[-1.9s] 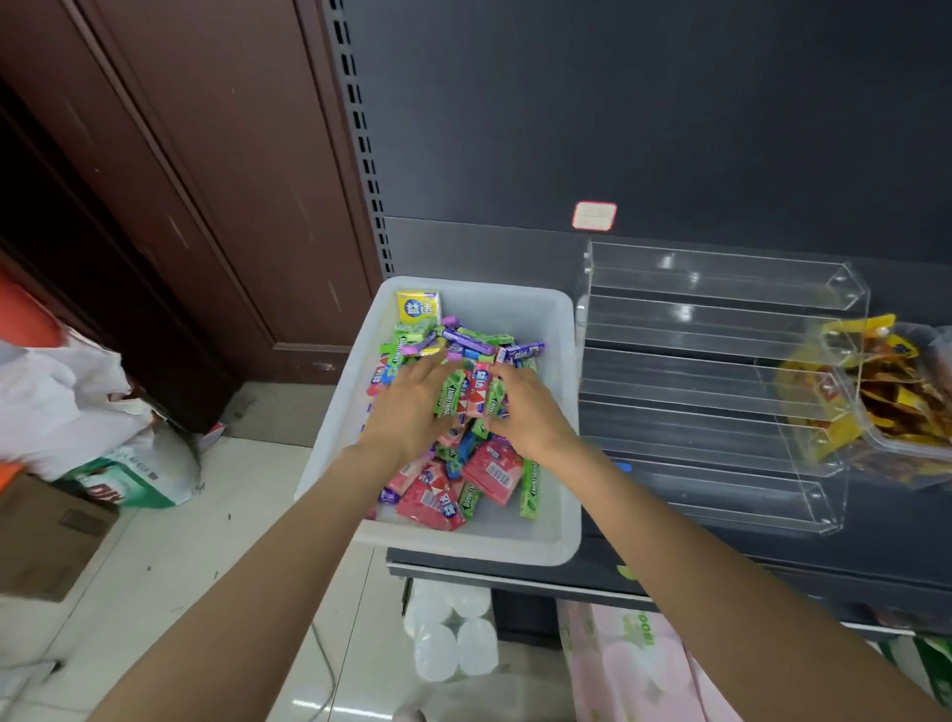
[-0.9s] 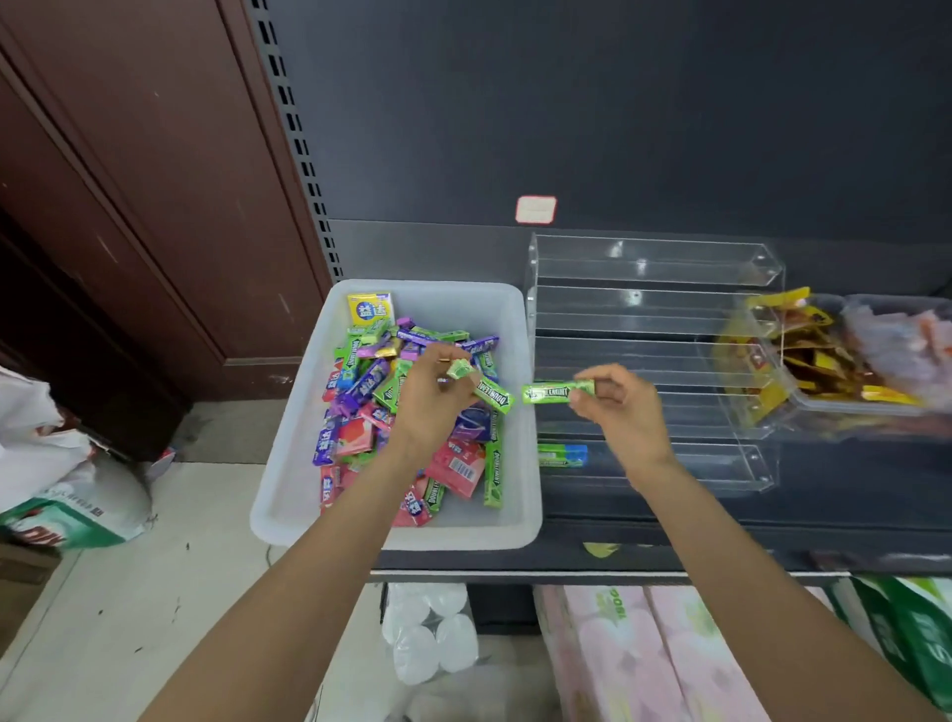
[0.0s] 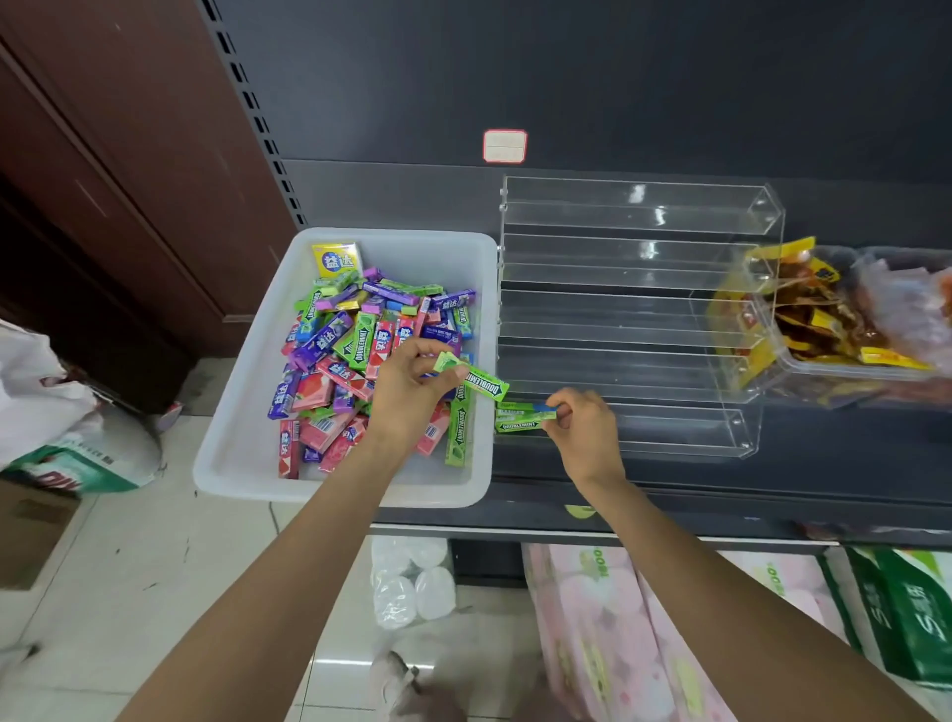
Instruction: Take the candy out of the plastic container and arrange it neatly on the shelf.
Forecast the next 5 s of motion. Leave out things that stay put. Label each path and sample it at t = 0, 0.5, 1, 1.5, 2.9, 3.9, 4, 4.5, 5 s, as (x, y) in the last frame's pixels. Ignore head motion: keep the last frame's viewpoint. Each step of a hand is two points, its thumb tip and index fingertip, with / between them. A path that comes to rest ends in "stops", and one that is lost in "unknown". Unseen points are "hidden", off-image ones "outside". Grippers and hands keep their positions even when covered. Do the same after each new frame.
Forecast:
green Doublemint gum pack: (473, 377) (478, 379) (536, 385) (528, 417) hidden hidden hidden hidden (527, 425)
green Doublemint gum pack: (361, 339) (361, 339) (361, 339) (361, 339) (361, 339) hidden hidden (353, 331) (532, 359)
red Extra gum pack: (403, 333) (403, 333) (403, 333) (403, 333) (381, 342) (403, 336) (402, 337) (385, 348) (598, 334)
left hand: (466, 366)/(450, 351) (461, 375)/(449, 363) (497, 390)/(487, 354) (490, 412)/(480, 361) (310, 342)/(321, 321) (327, 347)/(340, 323) (322, 343)/(329, 321) (337, 339)/(341, 319) (513, 368)/(525, 349)
right hand: (547, 421)/(545, 405) (548, 417)/(551, 412) (564, 390)/(553, 385) (560, 416)/(556, 412) (389, 328)/(386, 303) (398, 357)/(406, 306) (397, 358)/(405, 306) (396, 359)/(401, 337) (584, 349)/(587, 336)

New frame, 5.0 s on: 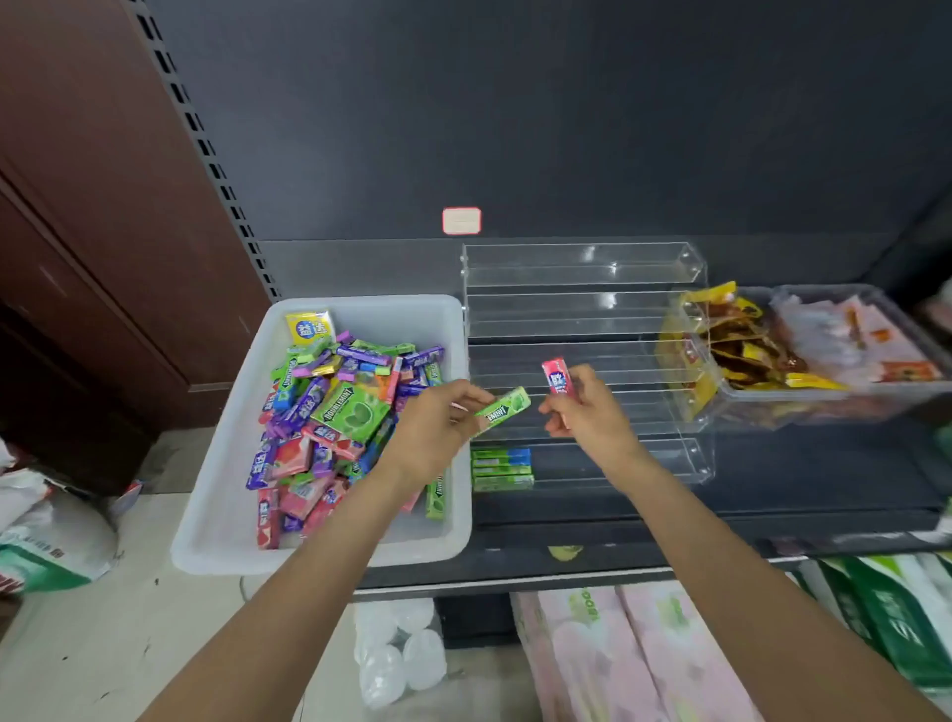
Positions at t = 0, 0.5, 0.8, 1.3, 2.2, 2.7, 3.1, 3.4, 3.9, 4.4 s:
green Doublemint gum pack: (501, 408) (596, 456) (577, 454) (566, 466) stops
red Extra gum pack: (558, 381) (647, 436) (633, 436) (625, 437) (596, 437) (524, 404) (499, 364) (496, 372) stops
left hand: (485, 418)/(494, 399) (576, 458)/(579, 445) (554, 455)/(559, 449) (546, 458)/(552, 449) (554, 450)/(550, 434) (474, 412)/(456, 366) (461, 404)/(449, 356) (457, 406)/(454, 368) (460, 404)/(453, 371) (443, 389)/(443, 372)
right hand: (548, 395)/(549, 383) (619, 449)/(625, 445) (629, 443)/(621, 445) (629, 443)/(620, 437) (604, 442)/(596, 426) (540, 405)/(526, 388) (519, 365)/(506, 349) (517, 365)/(501, 354) (509, 371)/(497, 365) (508, 367)/(496, 357)

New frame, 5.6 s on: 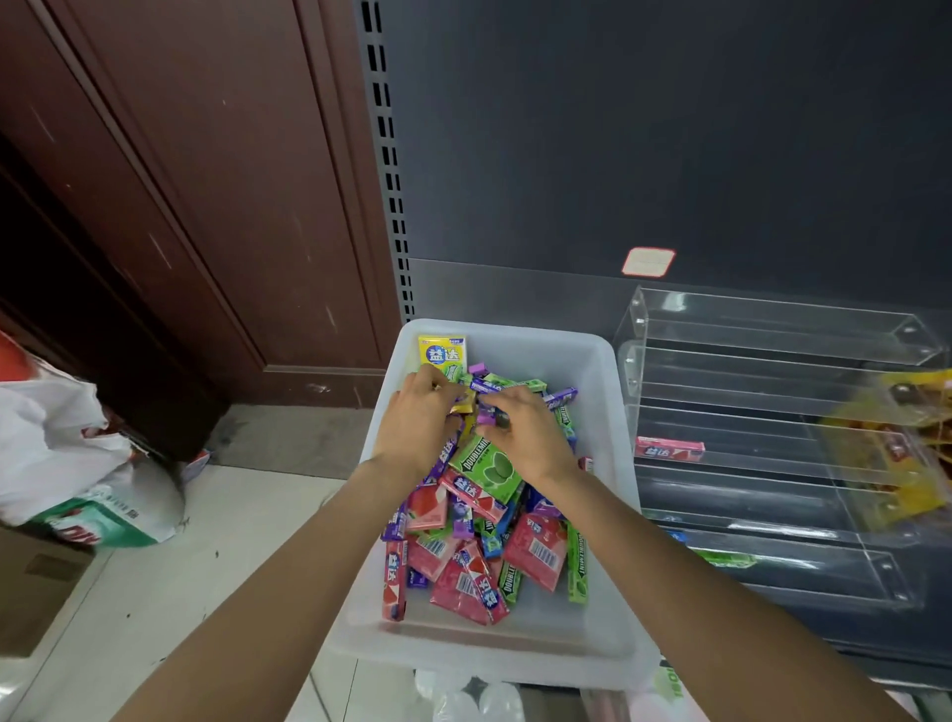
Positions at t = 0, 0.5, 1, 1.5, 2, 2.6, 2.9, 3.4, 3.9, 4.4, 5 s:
purple Extra gum pack: (489, 409) (503, 403) (555, 390) (724, 361) (677, 380) (673, 388) stops
purple Extra gum pack: (479, 386) (464, 391) (472, 378) (635, 346) (621, 356) (632, 351) (649, 345) (676, 344) (720, 348) (686, 372) (673, 380)
left hand: (457, 412)/(461, 379) (447, 397)/(440, 390) (458, 377)/(450, 379) (617, 340)/(619, 341) (602, 349)/(606, 350) (612, 341)/(615, 344) (630, 341)/(626, 344) (662, 353)/(663, 352) (651, 375)/(643, 346) (651, 393)/(654, 367) (657, 390)/(657, 355)
right hand: (476, 423)/(481, 390) (504, 407)/(498, 392) (575, 399)/(575, 374) (748, 368)/(745, 347) (698, 379)/(687, 364) (685, 385)/(678, 374) (686, 385)/(678, 372) (710, 355)/(694, 344) (737, 351)/(724, 327) (709, 371)/(693, 353) (695, 389)/(682, 363)

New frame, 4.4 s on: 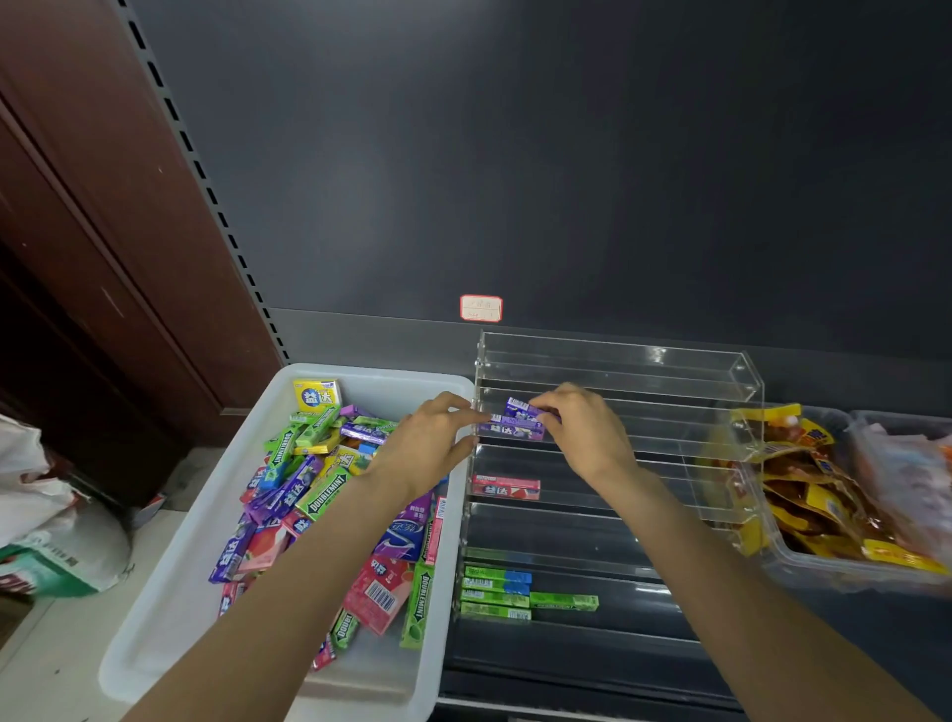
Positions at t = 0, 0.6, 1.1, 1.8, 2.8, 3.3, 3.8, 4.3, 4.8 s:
purple Extra gum pack: hidden hidden hidden (367, 440) (370, 427) (477, 379) (564, 398) (510, 409) (512, 411)
purple Extra gum pack: hidden hidden hidden hidden (307, 433) (402, 389) (480, 393) (448, 389) (455, 393)
left hand: (477, 431)/(489, 406) (486, 428)/(494, 395) (488, 428)/(494, 395) (340, 447)/(349, 428) (300, 435)/(295, 432) (405, 381)/(399, 377) (484, 380)/(479, 375) (449, 380)/(447, 374) (460, 386)/(455, 375)
right hand: (535, 409)/(529, 393) (522, 427)/(517, 402) (530, 428)/(526, 399) (429, 420)/(414, 412) (374, 434)/(378, 414) (498, 389)/(486, 360) (582, 405)/(572, 383) (535, 403)/(528, 388) (530, 398)/(525, 383)

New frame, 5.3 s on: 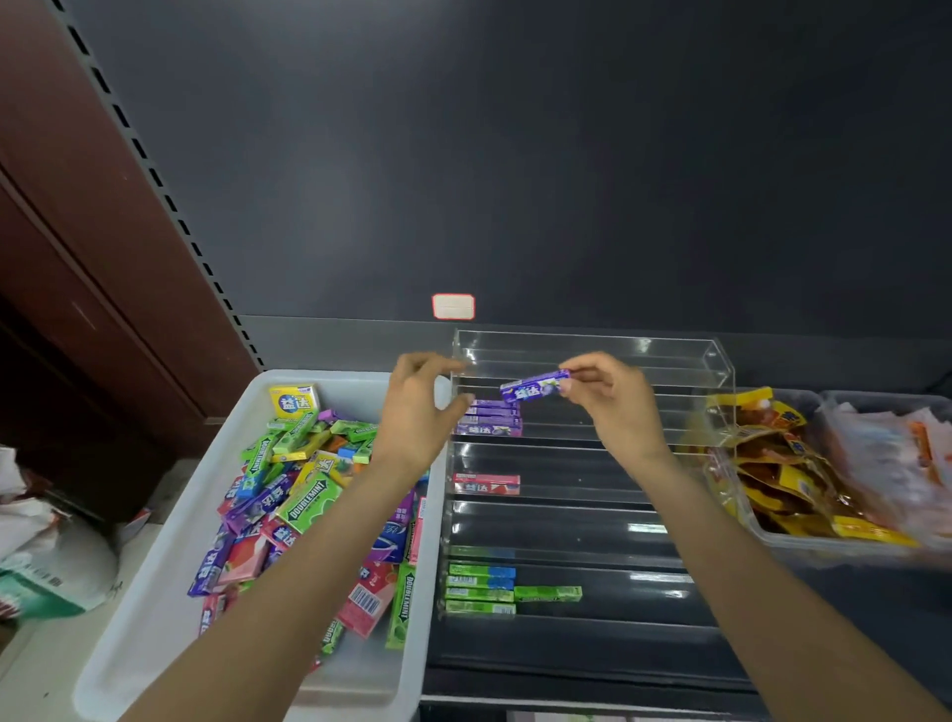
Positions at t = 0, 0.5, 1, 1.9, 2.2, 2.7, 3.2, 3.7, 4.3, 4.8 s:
purple Extra gum pack: (534, 387) (532, 389) (496, 397) (489, 398) stops
green Doublemint gum pack: hidden hidden hidden hidden hidden (356, 451) (306, 442) (378, 489) (578, 609) (551, 613)
green Doublemint gum pack: hidden hidden hidden hidden hidden (290, 424) (271, 440) (327, 466) (490, 575) (480, 587)
left hand: (468, 391)/(464, 365) (469, 422)/(465, 393) (471, 421)/(466, 386) (291, 453)/(295, 444) (287, 480)/(278, 432) (284, 451)/(296, 417) (257, 444)/(269, 427) (307, 477)/(321, 461) (474, 589)/(474, 562) (465, 596)/(467, 574)
right hand: (560, 382)/(558, 369) (559, 391)/(554, 382) (523, 406)/(525, 386) (358, 435)/(356, 423) (330, 470)/(354, 434) (353, 454)/(361, 440) (317, 448)/(320, 436) (418, 498)/(396, 470) (602, 606)/(590, 589) (573, 606)/(561, 589)

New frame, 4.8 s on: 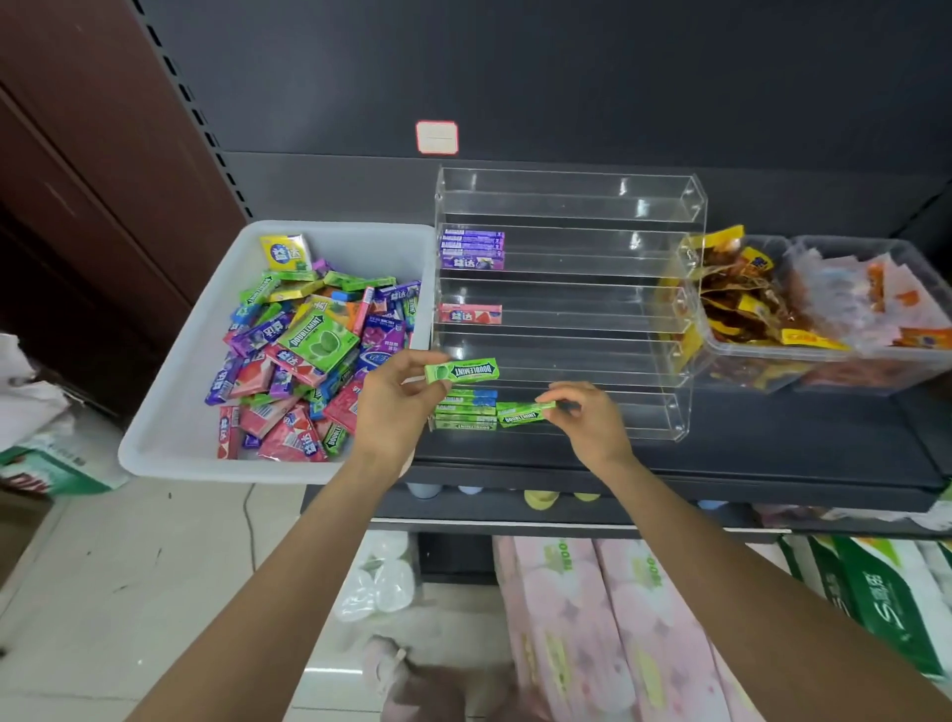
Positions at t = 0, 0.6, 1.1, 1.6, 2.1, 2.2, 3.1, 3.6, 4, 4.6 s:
green Doublemint gum pack: (463, 371) (464, 370) (468, 372) (493, 379) (566, 378) (576, 384) (556, 405) (535, 403) (529, 402) hidden
left hand: (450, 381)/(451, 357) (451, 381)/(452, 356) (452, 383)/(456, 357) (478, 389)/(485, 363) (517, 409)/(526, 384) (500, 415)/(508, 389) (502, 433)/(526, 383) (487, 428)/(506, 386) (490, 425)/(499, 383) (396, 332)/(408, 313)
right hand: (546, 412)/(536, 400) (544, 413)/(537, 395) (530, 415)/(527, 407) (543, 394)/(536, 389) (573, 379)/(566, 351) (578, 379)/(576, 357) (565, 406)/(556, 387) (557, 408)/(548, 402) (548, 407)/(544, 391) (462, 326)/(448, 314)

